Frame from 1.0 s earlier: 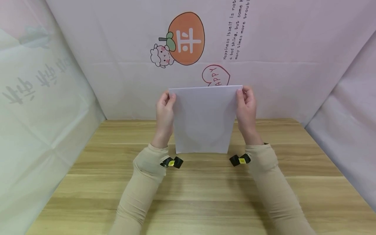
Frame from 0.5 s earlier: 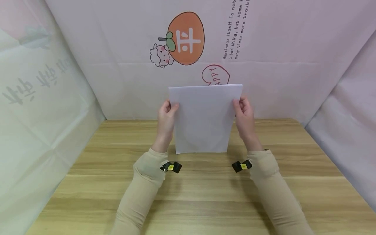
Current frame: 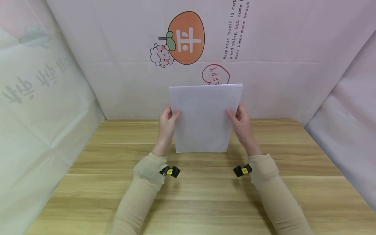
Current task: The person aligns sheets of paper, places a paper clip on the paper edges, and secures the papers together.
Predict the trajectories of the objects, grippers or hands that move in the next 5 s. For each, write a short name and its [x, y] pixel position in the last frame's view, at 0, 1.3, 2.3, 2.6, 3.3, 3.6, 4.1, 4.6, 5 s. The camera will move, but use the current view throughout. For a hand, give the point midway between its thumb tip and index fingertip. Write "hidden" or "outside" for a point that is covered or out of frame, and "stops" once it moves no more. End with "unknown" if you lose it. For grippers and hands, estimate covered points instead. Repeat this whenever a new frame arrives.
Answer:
left hand: [183, 108] [184, 112] [183, 121] [184, 126] [183, 127] [183, 127] [184, 124] [183, 117] [183, 116]
right hand: [232, 105] [228, 108] [228, 119] [226, 127] [226, 130] [226, 129] [226, 125] [230, 110] [231, 109]

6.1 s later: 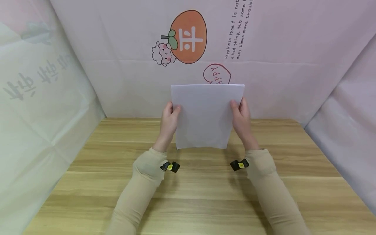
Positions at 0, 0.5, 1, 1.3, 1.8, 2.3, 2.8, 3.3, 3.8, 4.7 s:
left hand: [183, 103] [183, 95] [183, 92] [184, 92] [185, 93] [188, 87] [186, 87] [186, 90] stops
right hand: [236, 97] [238, 88] [240, 85] [242, 85] [243, 86] [245, 85] [244, 84] [243, 88] stops

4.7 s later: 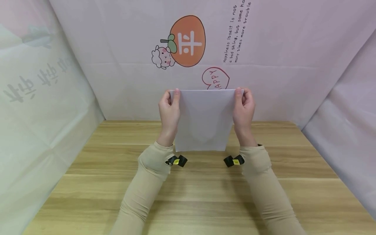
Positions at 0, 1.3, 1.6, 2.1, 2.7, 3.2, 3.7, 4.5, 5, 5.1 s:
right hand: [240, 90] [239, 92] [239, 92] [240, 94] [243, 100] [247, 104] [248, 109] [249, 121] [248, 126] [249, 126]

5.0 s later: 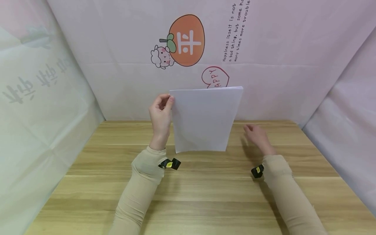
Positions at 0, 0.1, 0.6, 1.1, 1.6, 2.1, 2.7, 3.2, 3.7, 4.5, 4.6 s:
right hand: [248, 125] [249, 125] [251, 128] [252, 133] [252, 133] [252, 135] [255, 134] stops

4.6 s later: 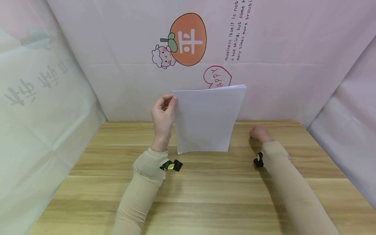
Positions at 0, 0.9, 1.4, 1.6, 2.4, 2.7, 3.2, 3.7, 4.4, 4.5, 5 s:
small green paper clip: hidden hidden hidden [252, 133] [251, 132] [252, 131] [251, 127] [251, 122] [250, 118] [250, 117] [248, 112]

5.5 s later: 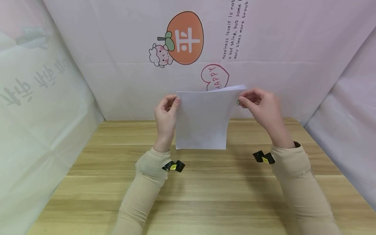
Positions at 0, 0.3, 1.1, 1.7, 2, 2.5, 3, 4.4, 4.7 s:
small green paper clip: [238, 103] [232, 99] [216, 92] [207, 89] [204, 89] [200, 89] [198, 89] [195, 91] [195, 91]
right hand: [243, 99] [237, 94] [221, 87] [212, 83] [209, 83] [206, 83] [203, 83] [201, 85] [200, 86]

